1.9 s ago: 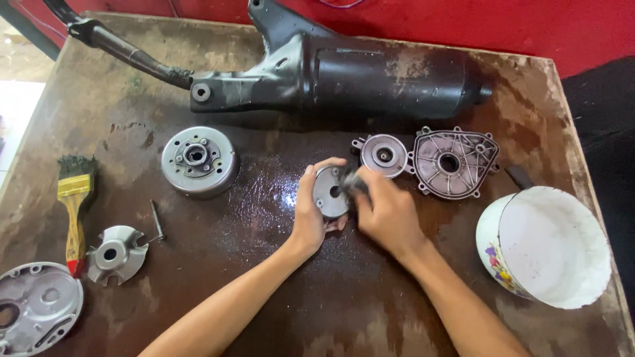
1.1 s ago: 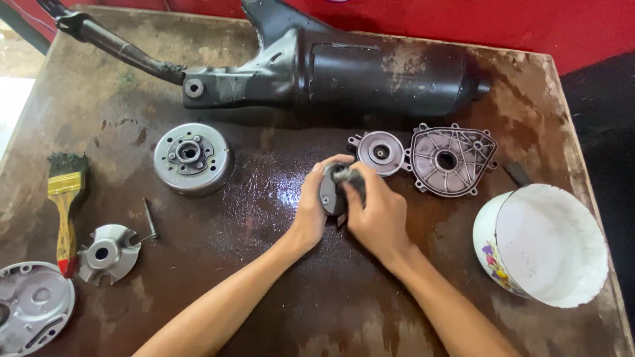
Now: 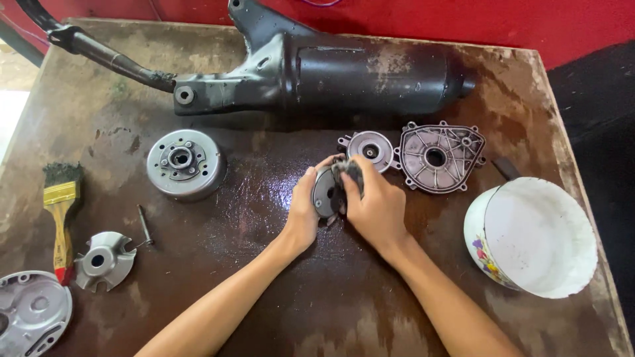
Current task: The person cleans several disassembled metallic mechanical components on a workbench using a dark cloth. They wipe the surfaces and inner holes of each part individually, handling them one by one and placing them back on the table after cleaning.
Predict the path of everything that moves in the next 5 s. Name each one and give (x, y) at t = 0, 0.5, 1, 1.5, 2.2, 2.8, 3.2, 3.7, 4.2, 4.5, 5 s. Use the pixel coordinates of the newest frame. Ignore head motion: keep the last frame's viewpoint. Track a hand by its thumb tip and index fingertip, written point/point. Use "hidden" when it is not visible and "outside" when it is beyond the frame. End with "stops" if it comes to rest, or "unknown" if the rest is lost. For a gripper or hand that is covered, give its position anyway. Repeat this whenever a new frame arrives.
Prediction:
round metal disc with bolt holes: (329, 191) (323, 190) (323, 189) (324, 193) (317, 189) (316, 191) (319, 186) (319, 186) (318, 189) (323, 188) (325, 183)
dark cloth: (349, 176) (347, 183) (338, 185) (335, 193) (334, 194) (321, 214) (345, 179) (336, 185) (327, 201) (342, 187) (359, 188)
left hand: (309, 169)/(343, 162) (297, 167)/(331, 162) (299, 169)/(331, 163) (302, 168)/(331, 167) (295, 163)/(323, 158) (295, 164)/(322, 159) (295, 162)/(324, 157) (297, 165)/(324, 159) (302, 169)/(336, 156) (309, 170)/(335, 158) (294, 158)/(314, 168)
right hand: (335, 189)/(338, 172) (333, 196)/(336, 181) (338, 198)/(338, 180) (336, 202)/(336, 182) (329, 202)/(332, 184) (325, 213)/(327, 191) (333, 193)/(335, 176) (330, 197)/(334, 179) (321, 206)/(325, 186) (328, 202)/(332, 185) (347, 191)/(355, 177)

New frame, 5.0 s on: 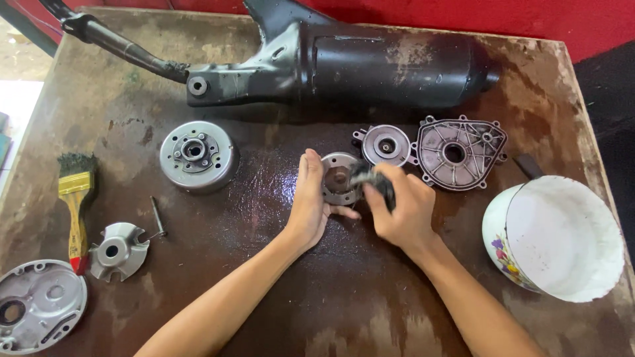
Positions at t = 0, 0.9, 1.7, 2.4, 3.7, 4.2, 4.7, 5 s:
round metal disc with bolt holes: (339, 178) (347, 188) (332, 183) (330, 185) (331, 179) (335, 182) (338, 190) (348, 192)
dark cloth: (375, 184) (344, 207) (332, 203) (342, 192) (348, 177) (352, 175) (351, 194) (369, 163)
left hand: (309, 152)/(328, 163) (335, 166)/(368, 158) (305, 157)/(342, 158) (303, 157)/(339, 157) (303, 156)/(336, 150) (310, 158)/(344, 153) (318, 162)/(354, 162) (330, 166)/(363, 164)
right hand: (363, 187)/(371, 173) (342, 201)/(348, 182) (338, 204)/(344, 189) (341, 200)/(346, 185) (342, 191)/(347, 178) (343, 190)/(347, 174) (340, 198)/(345, 182) (358, 179)/(363, 167)

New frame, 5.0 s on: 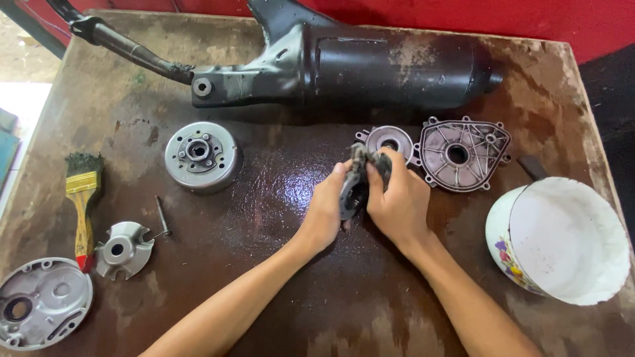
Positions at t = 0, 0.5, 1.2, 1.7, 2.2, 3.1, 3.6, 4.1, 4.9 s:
round metal disc with bolt holes: (350, 192) (341, 191) (329, 186) (332, 187) (328, 188) (331, 183) (328, 184) stops
dark cloth: (371, 164) (358, 177) (342, 185) (334, 195) (329, 198) (351, 176) (338, 191) (350, 177) (350, 198)
left hand: (333, 167)/(365, 164) (328, 157)/(358, 149) (306, 159)/(342, 152) (305, 158)/(340, 161) (301, 159)/(335, 163) (306, 156)/(339, 161) (299, 155)/(331, 160) (296, 156)/(332, 158) (294, 157)/(328, 158)
right hand: (360, 180)/(366, 167) (350, 183)/(359, 164) (345, 196)/(352, 181) (339, 204)/(345, 188) (341, 205)/(338, 194) (339, 189)/(348, 178) (342, 207)/(341, 187) (347, 193)/(346, 181) (346, 207)/(354, 183)

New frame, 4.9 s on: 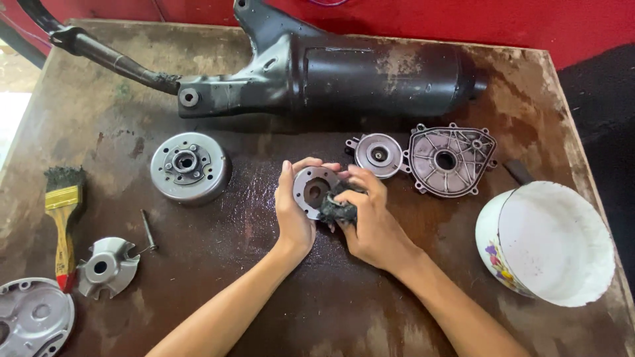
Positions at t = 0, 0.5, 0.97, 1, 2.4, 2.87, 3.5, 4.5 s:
round metal disc with bolt holes: (316, 192) (318, 187) (319, 189) (319, 189) hidden (273, 170) stops
dark cloth: (340, 204) (354, 187) (341, 191) (333, 202) (316, 166) (283, 191) (201, 256) (345, 207)
notched metal plate with hub: (107, 268) (107, 268) (107, 268) (107, 268) (107, 268) (107, 268) (125, 267) (332, 197)
left hand: (283, 163)/(317, 164) (292, 160)/(324, 162) (296, 160)/(327, 161) (296, 160)/(326, 160) (301, 144)/(292, 142) (204, 216)/(188, 177) (155, 278)/(105, 234) (319, 167)/(334, 183)
right hand: (336, 213)/(344, 189) (348, 198)/(360, 173) (329, 210)/(343, 177) (326, 213)/(342, 177) (312, 167)/(320, 147) (278, 190)/(285, 168) (199, 264)/(191, 243) (344, 206)/(358, 188)

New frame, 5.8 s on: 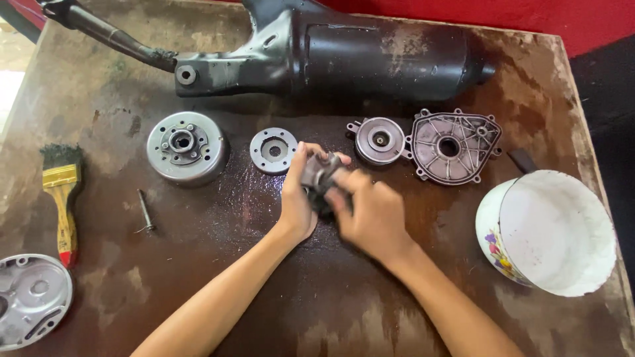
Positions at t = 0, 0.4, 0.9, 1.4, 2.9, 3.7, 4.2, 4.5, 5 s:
dark cloth: (325, 196) (328, 200) (331, 206) (323, 212) (328, 191) (345, 194) (347, 187) (336, 188) (346, 188)
notched metal plate with hub: (321, 175) (323, 177) (319, 179) (326, 179) (320, 178) (329, 185) stops
left hand: (301, 150)/(325, 163) (300, 146)/(321, 158) (291, 146)/(317, 155) (295, 148)/(319, 157) (283, 144)/(320, 162) (296, 147)/(327, 167) (301, 147)/(329, 166) stops
right hand: (328, 198)/(343, 177) (329, 199)/(343, 178) (327, 204)/(343, 184) (325, 210)/(336, 193) (327, 206)/(337, 190) (338, 197)/(353, 179) (334, 194)/(352, 172) (332, 200)/(343, 178) (333, 197)/(345, 174)

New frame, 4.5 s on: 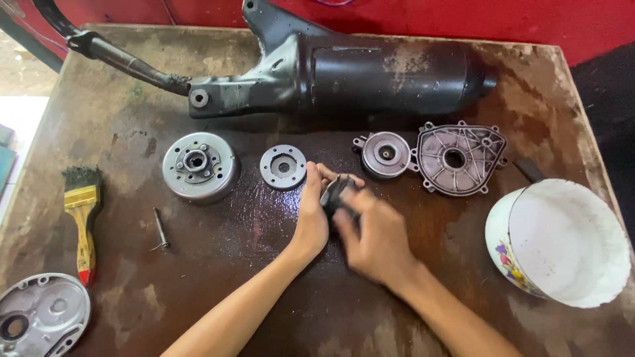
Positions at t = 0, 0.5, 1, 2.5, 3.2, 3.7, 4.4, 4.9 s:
dark cloth: (343, 200) (353, 200) (350, 185) (342, 212) (355, 195) (354, 187) (357, 197) (344, 207)
notched metal plate with hub: (335, 193) (336, 195) (335, 192) (333, 194) (339, 193) (336, 194) (333, 193) (322, 189)
left hand: (311, 165)/(339, 183) (309, 163)/(337, 180) (315, 170)/(340, 179) (312, 167)/(335, 184) (325, 172)/(337, 183) (320, 172)/(331, 183) (314, 164)/(335, 179) (296, 160)/(322, 172)
right hand: (340, 212)/(350, 190) (341, 209)/(352, 187) (341, 211)/(358, 185) (337, 213)/(351, 192) (342, 200)/(354, 180) (342, 197)/(353, 180) (353, 204)/(366, 182) (340, 216)/(352, 192)

